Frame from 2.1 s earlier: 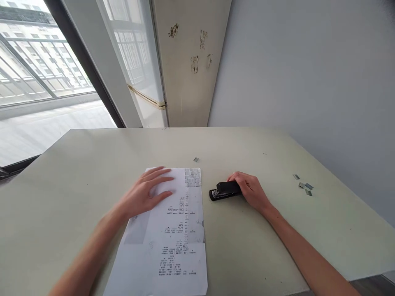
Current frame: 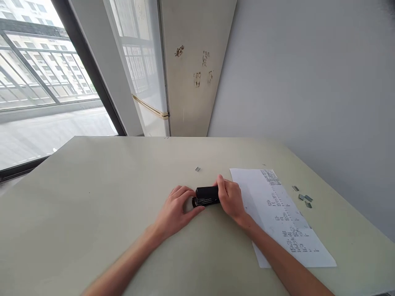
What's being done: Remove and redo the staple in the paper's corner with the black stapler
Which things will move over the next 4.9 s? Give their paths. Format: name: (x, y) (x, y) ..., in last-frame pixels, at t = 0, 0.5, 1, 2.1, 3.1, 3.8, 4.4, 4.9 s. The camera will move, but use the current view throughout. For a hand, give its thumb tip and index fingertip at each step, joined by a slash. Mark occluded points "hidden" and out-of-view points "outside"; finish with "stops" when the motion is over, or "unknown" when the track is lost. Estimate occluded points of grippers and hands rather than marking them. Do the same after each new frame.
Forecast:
black stapler: (207, 197) (210, 197) (211, 197) (211, 198) (212, 206) (214, 210) (210, 195) (207, 186)
small silver staple strip: hidden hidden hidden (186, 200) hidden (174, 190) hidden hidden
left hand: (202, 206)/(199, 200) (197, 200)/(196, 200) (198, 200)/(196, 199) (168, 178)/(176, 181) (174, 178)/(187, 179) (175, 181)/(179, 181) (194, 199)/(198, 186) (173, 182)/(174, 187)
right hand: (219, 175)/(215, 194) (222, 175)/(217, 182) (222, 175)/(219, 176) (221, 177)/(218, 179) (204, 193)/(203, 199) (204, 195)/(200, 203) (206, 190)/(205, 183) (202, 186)/(203, 177)

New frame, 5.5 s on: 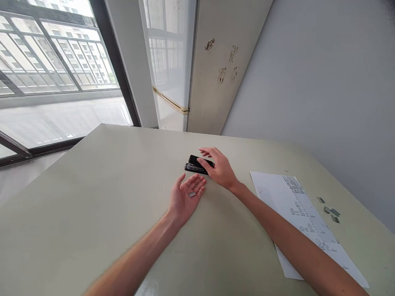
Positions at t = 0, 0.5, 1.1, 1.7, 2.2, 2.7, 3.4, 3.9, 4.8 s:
black stapler: (199, 165) (202, 162) (202, 162) (202, 162) (202, 157) (201, 157) (201, 157) (201, 157) (230, 168)
printed white paper sheets: (299, 222) (299, 222) (299, 222) (299, 222) (295, 219) (294, 220) (236, 238) (190, 230) (189, 224)
small silver staple strip: (192, 195) (204, 203) (347, 221) (346, 225) stops
left hand: (187, 174)/(197, 175) (196, 174)/(212, 178) (200, 173)/(212, 177) (205, 171)/(214, 169) (202, 168)/(207, 165) (197, 169)/(201, 165) (213, 205)/(215, 198) (199, 196)/(200, 185) (193, 192)/(196, 185)
right hand: (199, 160)/(197, 152) (207, 205)/(205, 202) (353, 224)/(351, 224) (312, 226)/(305, 217) (306, 226)/(299, 217) (306, 227)/(298, 218) (250, 244)/(243, 234) (216, 219)/(210, 211) (234, 169)/(229, 160)

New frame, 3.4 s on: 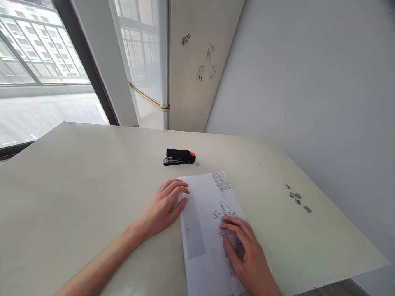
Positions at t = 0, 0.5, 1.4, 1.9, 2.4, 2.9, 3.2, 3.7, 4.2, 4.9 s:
black stapler: (180, 157) (180, 157) (207, 165) (231, 190) (231, 188) (232, 187) (234, 188) (238, 192) stops
printed white paper sheets: (213, 234) (167, 233) (167, 226) stops
small silver staple strip: (197, 164) (197, 164) (197, 164) (197, 164) (197, 164) (197, 164) (197, 164) (197, 164) (201, 169) (208, 178)
left hand: (189, 204)/(191, 197) (176, 196)/(177, 185) (171, 193)/(174, 185) (173, 191)/(176, 183) (205, 186)/(206, 183) (223, 193)/(220, 187) (223, 190)/(218, 190) (218, 196)/(211, 190) (207, 160)/(202, 162) (212, 179)/(210, 178)
right hand: (227, 238)/(220, 229) (192, 218)/(186, 211) (209, 166)/(205, 158) (235, 189)/(226, 183) (248, 173)/(239, 173) (247, 174)/(236, 173) (236, 189)/(233, 185) (241, 195)/(239, 188) stops

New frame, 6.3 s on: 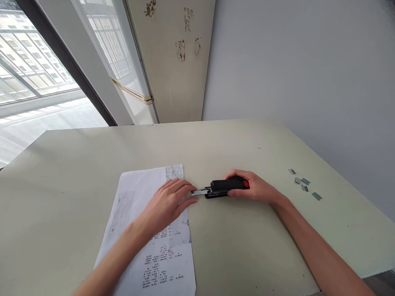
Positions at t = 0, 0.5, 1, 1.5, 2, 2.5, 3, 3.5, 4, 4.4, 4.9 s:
black stapler: (228, 187) (223, 197) (218, 204) (219, 201) (222, 198) (223, 195) (221, 197) (211, 197) stops
printed white paper sheets: (148, 232) (148, 232) (148, 232) (150, 233) (157, 243) (171, 256) (169, 266) (175, 266) stops
small silver staple strip: (199, 192) (203, 208) hidden hidden hidden hidden hidden hidden hidden hidden hidden
left hand: (196, 199)/(198, 191) (204, 213)/(205, 209) (207, 214)/(200, 204) (179, 181)/(175, 173) (168, 173)/(160, 174) (183, 178)/(179, 178) (178, 234)/(183, 209) (188, 238)/(195, 215) (194, 243)/(200, 218) stops
right hand: (226, 193)/(225, 185) (224, 203)/(221, 194) (216, 211)/(214, 202) (218, 207)/(217, 198) (221, 203)/(219, 193) (218, 200)/(218, 191) (222, 178)/(217, 181) (199, 176)/(201, 188) (199, 178)/(198, 183) stops

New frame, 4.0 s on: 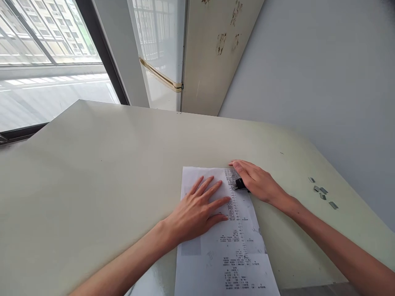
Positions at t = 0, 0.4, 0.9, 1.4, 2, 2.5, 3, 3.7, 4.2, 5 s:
black stapler: (244, 183) (243, 183) (243, 184) (242, 184) (242, 184) (242, 184) (242, 183) (247, 184) (264, 167) (270, 163)
printed white paper sheets: (219, 232) (219, 232) (219, 232) (219, 232) (219, 232) (219, 232) (219, 232) (190, 216) (240, 193) (286, 190)
right hand: (236, 163)/(228, 170) (235, 163)/(228, 172) (234, 165)/(227, 171) (233, 165)/(227, 168) (234, 165)/(227, 169) (232, 169)/(226, 164) (235, 165)/(225, 163) (246, 186)/(246, 179) (265, 169)/(263, 165) (271, 165)/(270, 161)

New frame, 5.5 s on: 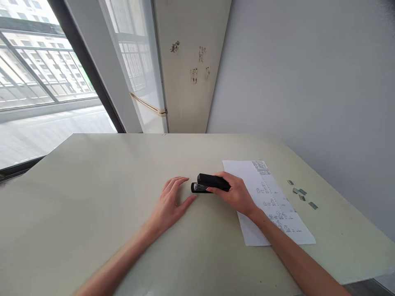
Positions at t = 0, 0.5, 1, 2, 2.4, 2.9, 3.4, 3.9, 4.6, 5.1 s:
black stapler: (210, 184) (195, 194) (194, 194) (194, 206) (193, 209) (196, 193) (198, 190) (170, 161) (168, 156) (168, 156)
small silver staple strip: hidden hidden hidden hidden hidden hidden hidden (158, 194) (170, 201) hidden
left hand: (193, 196)/(190, 180) (187, 200)/(183, 199) (184, 207)/(183, 188) (158, 177)/(173, 180) (162, 180)/(169, 180) (168, 185)/(170, 176) (172, 187)/(176, 184) (151, 180)/(161, 178) (161, 181)/(179, 183) (168, 180)/(184, 188)
right hand: (208, 188)/(210, 181) (200, 190)/(197, 186) (210, 180)/(204, 179) (193, 196)/(194, 201) (191, 197)/(188, 205) (196, 194)/(199, 186) (199, 191)/(202, 183) (172, 162)/(170, 155) (171, 205)/(167, 201) (268, 194)/(268, 191)

